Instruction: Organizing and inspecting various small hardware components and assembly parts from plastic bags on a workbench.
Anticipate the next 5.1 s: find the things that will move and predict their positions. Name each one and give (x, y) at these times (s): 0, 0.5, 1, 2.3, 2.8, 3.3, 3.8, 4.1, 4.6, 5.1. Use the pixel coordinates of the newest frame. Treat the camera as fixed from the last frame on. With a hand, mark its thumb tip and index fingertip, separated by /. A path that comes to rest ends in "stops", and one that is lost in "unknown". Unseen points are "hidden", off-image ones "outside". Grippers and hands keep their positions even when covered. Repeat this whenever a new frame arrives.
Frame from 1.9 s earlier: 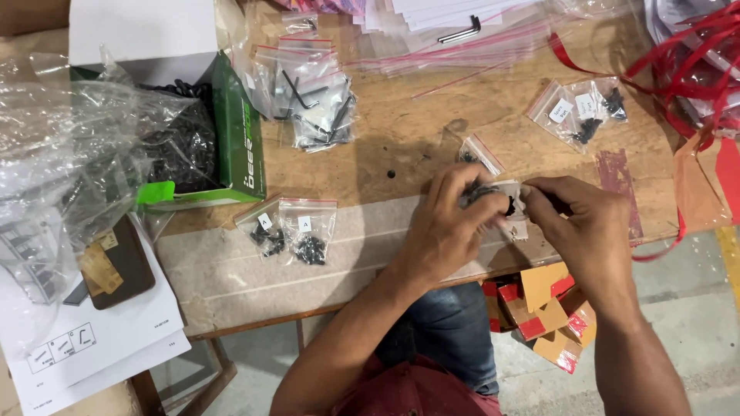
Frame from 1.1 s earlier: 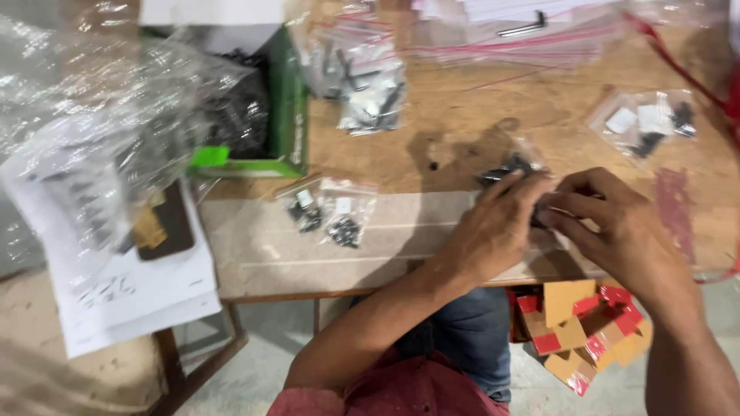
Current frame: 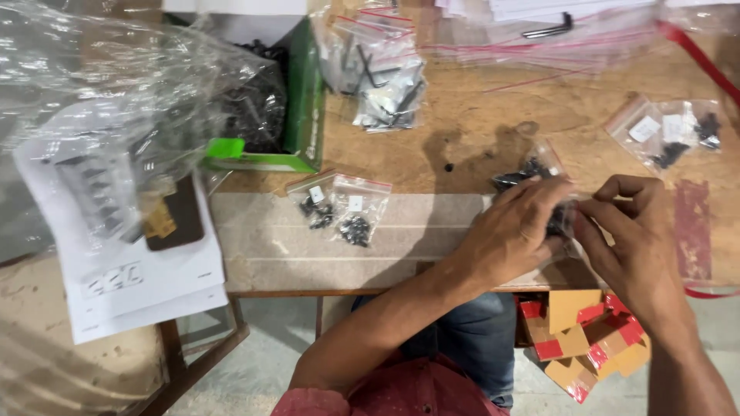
zip bag of black screws labeled B: (561, 221) (562, 224) (533, 217) (514, 199) stops
black screw: hidden (639, 208) (602, 185) (585, 190) (592, 184) (513, 216) (494, 223) (495, 227) stops
black screw: hidden hidden hidden hidden (314, 50) (474, 211) (481, 215) (483, 218) stops
left hand: (560, 242)/(568, 182) (577, 242)/(572, 184) (549, 198)/(539, 189) (257, 38)/(263, 46) (289, 27)/(291, 38) (464, 207)/(477, 189) (469, 224)/(477, 200) (473, 230)/(477, 204) stops
right hand: (576, 226)/(579, 206) (668, 217)/(657, 212) (612, 200)/(619, 201) (590, 197)/(599, 203) (597, 192)/(606, 191) (527, 235)/(547, 204) (507, 246)/(560, 191) (508, 250)/(563, 191) (511, 241)/(568, 188) (509, 246)/(570, 185)

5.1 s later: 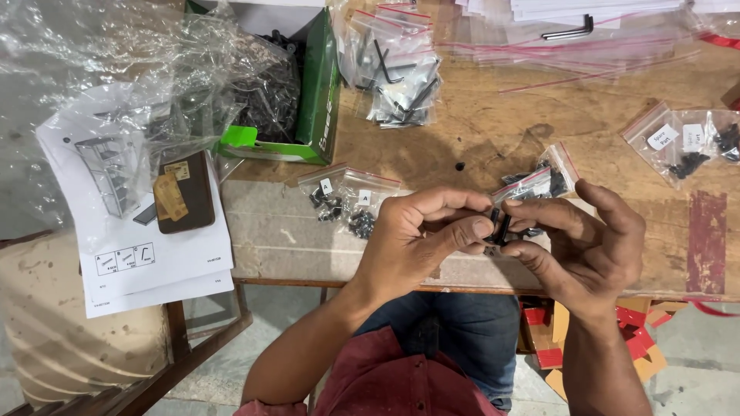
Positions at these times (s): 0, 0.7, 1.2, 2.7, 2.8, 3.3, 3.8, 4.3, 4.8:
black screw: (504, 228) (486, 236) (438, 236) (455, 235) (446, 236) (437, 232) (436, 231) (438, 231) (443, 236)
black screw: (494, 217) (476, 229) (431, 237) (421, 234) (421, 234) (423, 234) (424, 233) (424, 233) (426, 244)
left hand: (481, 228)/(489, 204) (468, 245)/(474, 210) (429, 242)/(429, 230) (422, 240)/(413, 213) (422, 240)/(413, 212) (425, 241)/(411, 210) (423, 240)/(410, 207) (422, 239)/(409, 207) (424, 248)/(427, 229)
right hand: (519, 245)/(586, 186) (493, 257)/(540, 206) (455, 246)/(463, 211) (454, 252)/(447, 225) (448, 246)/(446, 227) (437, 245)/(438, 225) (436, 243)/(438, 227) (436, 243)/(438, 227) (443, 246)/(441, 232)

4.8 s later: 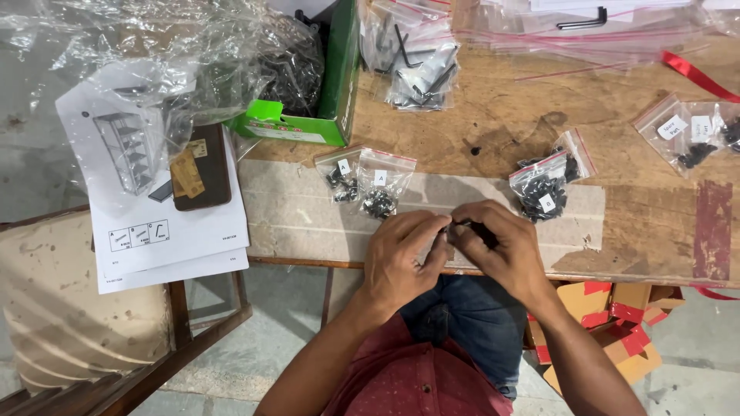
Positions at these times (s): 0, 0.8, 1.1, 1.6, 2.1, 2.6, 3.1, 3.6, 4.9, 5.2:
zip bag of black screws labeled B: (541, 192) (541, 192) (552, 195) (558, 200) (548, 205) (553, 200) (554, 197) (542, 197) stops
black screw: (459, 223) (640, 206) (599, 201) (622, 200) hidden hidden hidden hidden hidden hidden
left hand: (441, 234)/(445, 215) (505, 210)/(506, 188) (532, 198)/(532, 176) (554, 219)/(558, 171) (548, 217)/(552, 178) (542, 198)/(537, 193) (543, 191)/(542, 178) (551, 199)/(549, 182) (548, 197)/(543, 185) (545, 195)/(542, 188)
right hand: (458, 234)/(457, 219) (638, 209)/(631, 198) (593, 206)/(586, 195) (615, 200)/(612, 185) (605, 217)/(566, 170) (588, 188)/(592, 152) (575, 201)/(579, 184) (560, 201)/(566, 191) (565, 208)/(568, 200) (563, 205)/(569, 200)

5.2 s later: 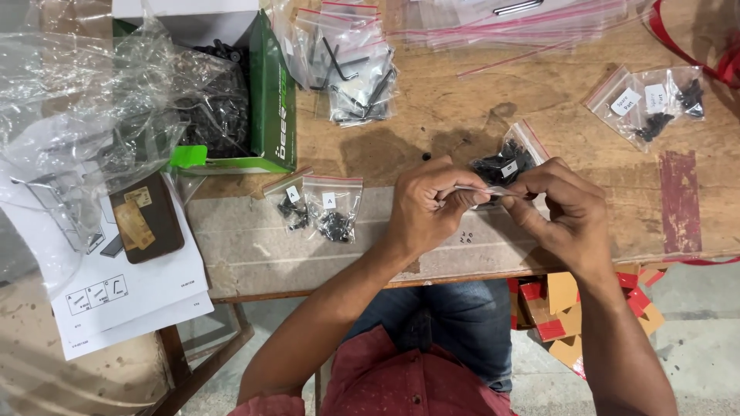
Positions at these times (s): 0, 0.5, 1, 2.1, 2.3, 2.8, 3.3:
zip bag of black screws labeled B: (488, 196) (491, 204) (488, 206) (484, 199) (476, 204) (482, 199) (427, 218)
left hand: (488, 193)/(483, 187) (485, 201)/(482, 198) (481, 200)/(475, 196) (466, 186)/(464, 167) (476, 190)/(478, 178) (472, 190)/(475, 172) (356, 236)/(342, 205)
right hand: (510, 199)/(514, 193) (493, 208)/(496, 197) (490, 209)/(497, 201) (506, 193)/(505, 181) (498, 201)/(495, 186) (506, 189)/(510, 180) (400, 238)/(428, 170)

